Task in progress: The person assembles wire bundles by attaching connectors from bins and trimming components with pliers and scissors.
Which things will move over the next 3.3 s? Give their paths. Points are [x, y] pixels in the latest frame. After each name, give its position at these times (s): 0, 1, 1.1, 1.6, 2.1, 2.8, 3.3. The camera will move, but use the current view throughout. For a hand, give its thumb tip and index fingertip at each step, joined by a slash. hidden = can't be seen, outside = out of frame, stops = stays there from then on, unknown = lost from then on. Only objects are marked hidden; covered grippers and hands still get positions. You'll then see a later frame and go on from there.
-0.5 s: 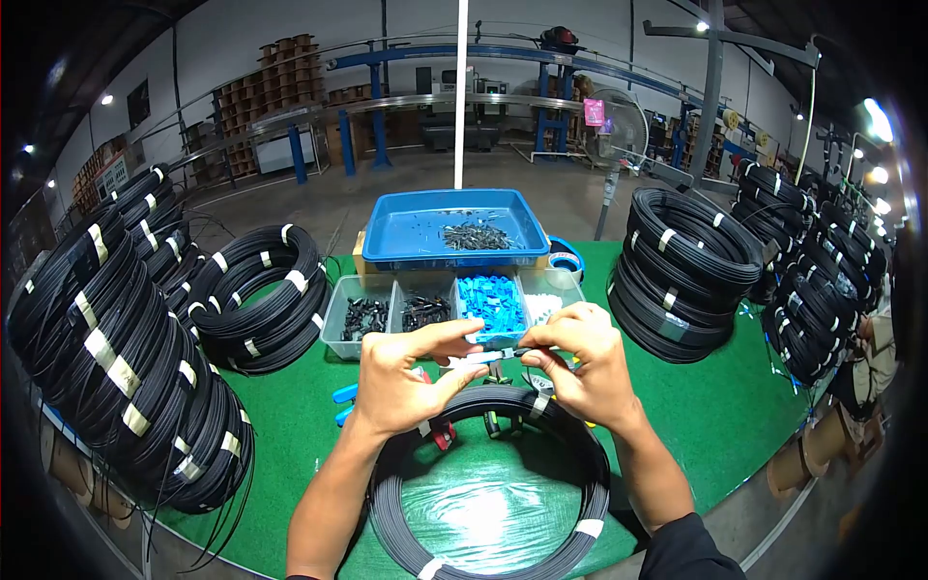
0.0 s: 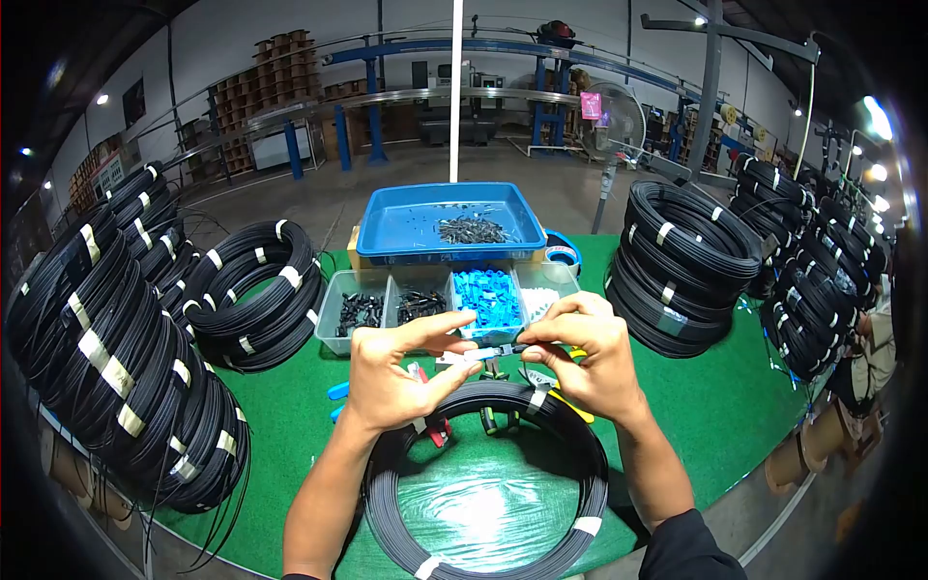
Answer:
black cable coil with white tape bands: [486, 481] [486, 481] [486, 481] [485, 481] [483, 477] [464, 476] [479, 487]
left hand: [470, 365]/[470, 310] [340, 411]/[351, 385] [335, 440]/[340, 414] [614, 523]/[598, 461] [608, 503]/[607, 460] [573, 502]/[584, 411] [598, 528]/[610, 479]
right hand: [525, 356]/[524, 341] [508, 371]/[501, 339] [506, 378]/[501, 349] [563, 348]/[562, 321] [591, 338]/[588, 317] [547, 331]/[532, 337] [505, 400]/[500, 376]

